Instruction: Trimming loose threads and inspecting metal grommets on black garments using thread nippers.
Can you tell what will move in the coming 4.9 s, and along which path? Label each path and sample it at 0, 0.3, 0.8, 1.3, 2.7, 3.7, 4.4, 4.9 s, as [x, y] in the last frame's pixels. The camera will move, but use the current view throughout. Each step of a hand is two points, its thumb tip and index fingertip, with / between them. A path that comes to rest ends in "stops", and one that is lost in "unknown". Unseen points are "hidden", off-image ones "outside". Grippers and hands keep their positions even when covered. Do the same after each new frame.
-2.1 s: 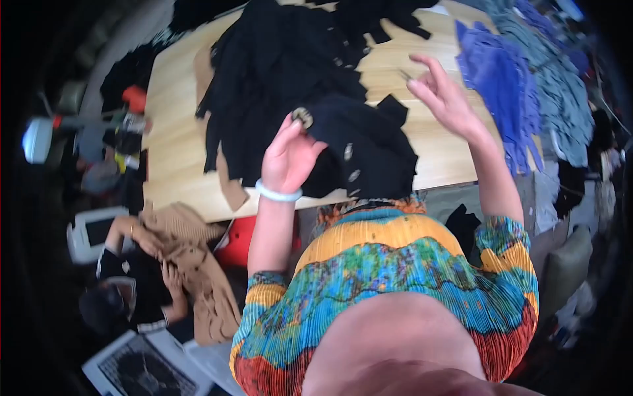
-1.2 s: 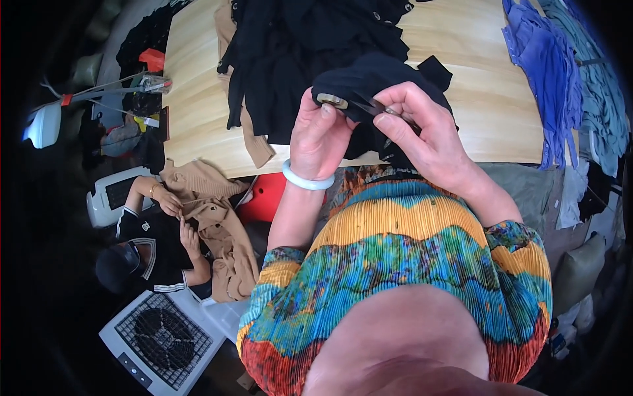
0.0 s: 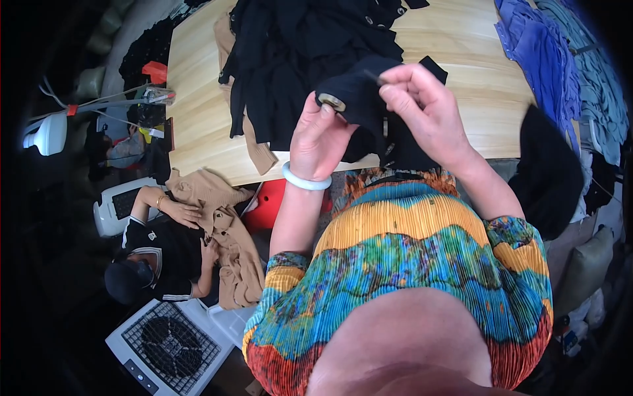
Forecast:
thread nippers: [381, 81] [389, 81] [388, 28] [372, 32] [400, 72] [390, 77] [405, 35] [392, 77]
black buttoned cardigan: [374, 109] [371, 119] [379, 108] [379, 106] [375, 100] [378, 119] [397, 105] [400, 118]
left hand: [332, 105]/[331, 86] [296, 72]/[315, 55] [279, 46]/[323, 39] [328, 75]/[334, 66] [333, 94]/[343, 65] [306, 53]/[330, 44] [333, 73]/[349, 54] [345, 75]/[360, 61]
right hand: [383, 91]/[384, 86] [378, 93]/[366, 57] [363, 49]/[360, 28] [351, 52]/[348, 31] [392, 87]/[394, 63] [376, 89]/[373, 64] [379, 51]/[372, 30] [385, 74]/[382, 63]

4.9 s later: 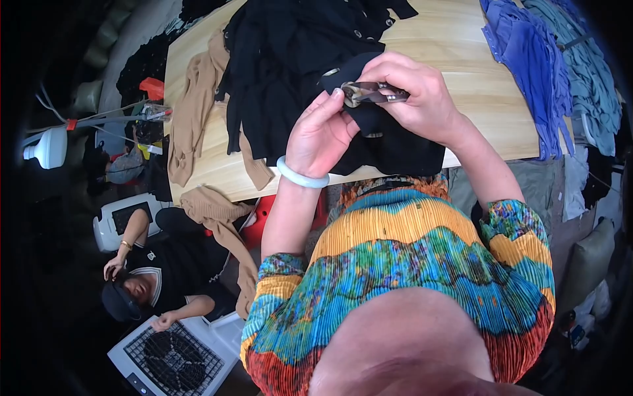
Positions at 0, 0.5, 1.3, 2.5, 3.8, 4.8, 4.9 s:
thread nippers: [378, 92] [376, 97] [366, 107] [391, 54] [396, 105] [398, 84] [401, 79]
black buttoned cardigan: [388, 131] [366, 105] [364, 87] [379, 113] [372, 99] [372, 107] [373, 107]
left hand: [334, 93]/[348, 79] [316, 93]/[325, 69] [325, 104]/[332, 74] [299, 74]/[345, 68] [327, 101]/[336, 67] [325, 98]/[338, 70] [322, 93]/[338, 67]
right hand: [371, 90]/[368, 80] [387, 108]/[381, 95] [373, 116]/[366, 113] [373, 71]/[369, 47] [395, 123]/[394, 102] [383, 103]/[388, 91] [386, 94]/[392, 81]

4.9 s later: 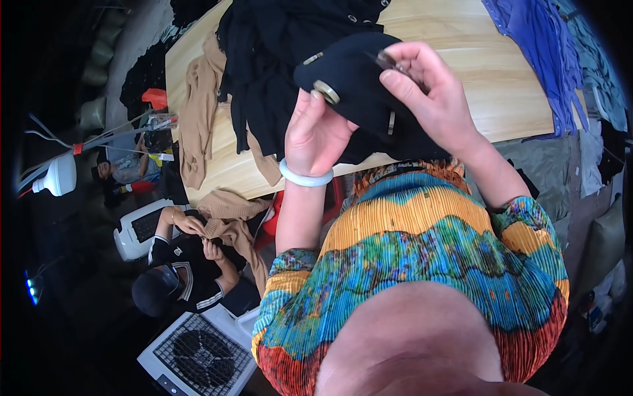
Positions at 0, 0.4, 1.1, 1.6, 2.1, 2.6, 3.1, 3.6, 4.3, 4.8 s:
thread nippers: [395, 65] [391, 90] [406, 37] [392, 78] [383, 71] [383, 72] [408, 55] [392, 74] [397, 89] [386, 100]
black buttoned cardigan: [368, 99] [377, 120] [400, 113] [398, 125] [400, 125] [401, 127] [397, 119] [399, 126] [382, 112] [383, 84]
left hand: [311, 91]/[325, 61] [300, 68]/[324, 50] [376, 99]/[370, 75] [376, 100]/[364, 91] [371, 101]/[363, 91] [370, 105]/[363, 92] [352, 104]/[354, 85] [363, 106]/[364, 89] [341, 108]/[350, 74] [343, 111]/[342, 75]
right hand: [380, 85]/[385, 68] [372, 100]/[362, 61] [387, 57]/[384, 37] [381, 88]/[388, 74] [377, 87]/[382, 85] [370, 86]/[373, 84] [391, 70]/[388, 72] [375, 84]/[379, 85] [396, 107]/[397, 85] [381, 119]/[388, 99]

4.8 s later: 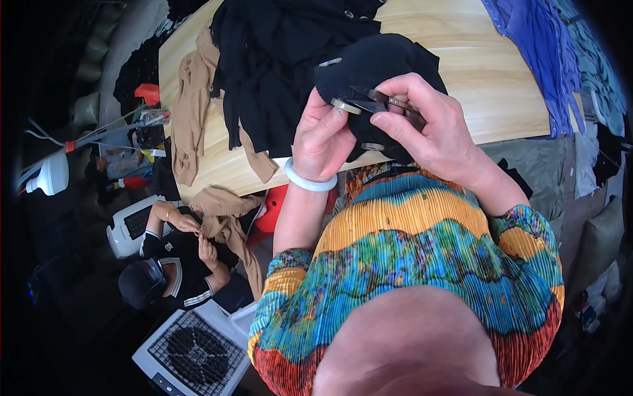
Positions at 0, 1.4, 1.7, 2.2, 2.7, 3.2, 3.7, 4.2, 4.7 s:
thread nippers: [384, 101] [387, 82] [401, 71] [387, 33] [374, 49] hidden [481, 13] [454, 1] [431, 22]
black buttoned cardigan: [381, 84] [370, 100] [372, 112] [374, 111] [417, 119] [480, 47] [457, 64] [451, 79] [449, 86]
left hand: [339, 111]/[339, 73] [338, 106]/[338, 70] [341, 110]/[345, 75] [330, 115]/[337, 84] [359, 81]/[359, 51] outside [427, 31]/[419, 8] [418, 52]/[408, 29] [415, 55]/[406, 43]
right hand: [378, 120]/[386, 100] [379, 92]/[384, 81] [379, 87]/[377, 56] [368, 47]/[365, 42] [371, 50]/[375, 44] outside [460, 21]/outside [439, 15]/[431, 15] [425, 37]/[428, 37]

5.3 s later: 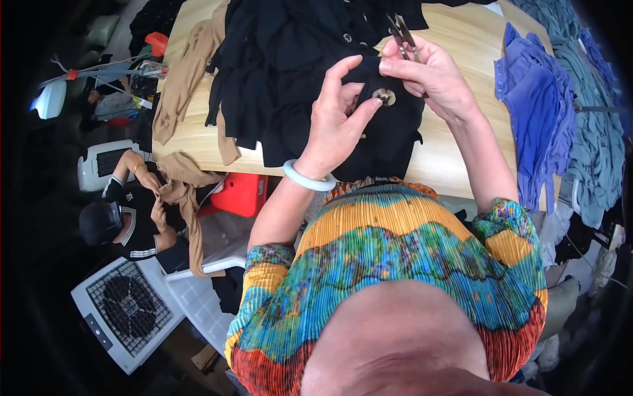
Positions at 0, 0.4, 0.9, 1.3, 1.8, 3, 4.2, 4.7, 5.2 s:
thread nippers: [404, 40] [385, 69] [399, 64] [384, 96] [393, 97] [383, 95] [325, 132] [335, 129] [336, 114]
black buttoned cardigan: [386, 134] [384, 134] [366, 129] [366, 143] [371, 145] [356, 138] [345, 164] [344, 159] [347, 147]
left hand: [375, 104]/[355, 59] [372, 98]/[349, 56] [322, 87]/[326, 66] [313, 78]/[323, 66] [331, 115]/[343, 105] [338, 96]/[336, 96] [321, 137]/[327, 134] [297, 133]/[308, 127] [304, 119]/[313, 111]
right hand: [385, 65]/[387, 58] [371, 78]/[372, 65] [381, 76]/[374, 68] [365, 115]/[357, 86] [366, 109]/[358, 82] [359, 100]/[362, 89] [315, 137]/[314, 127] [331, 136]/[332, 121] [332, 121]/[337, 108]

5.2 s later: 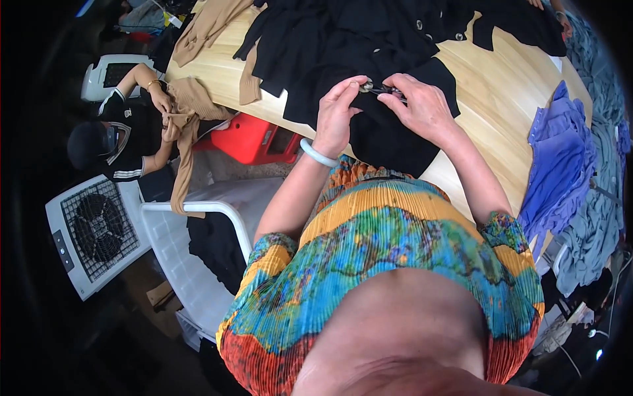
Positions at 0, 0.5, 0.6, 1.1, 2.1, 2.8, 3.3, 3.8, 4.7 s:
thread nippers: [390, 91] [386, 85] [392, 88] [385, 98] [428, 102] [424, 92] [441, 82] [549, 58] [350, 58]
black buttoned cardigan: [388, 129] [385, 127] [387, 127] [383, 133] [396, 134] [407, 136] [412, 132] [410, 123] [334, 115]
left hand: [355, 83]/[365, 79] [362, 82]/[372, 77] [367, 85]/[376, 81] [360, 87]/[371, 86] [373, 85]/[384, 87] [376, 89]/[398, 109] [388, 108]/[392, 109] [388, 115]/[389, 116] [313, 69]/[319, 66]
right hand: [384, 97]/[392, 86] [377, 87]/[382, 79] [380, 88]/[384, 82] [378, 96]/[381, 91] [417, 103]/[416, 87] [408, 107]/[406, 90] [422, 90]/[421, 73] [538, 52]/[521, 31] [328, 72]/[326, 51]

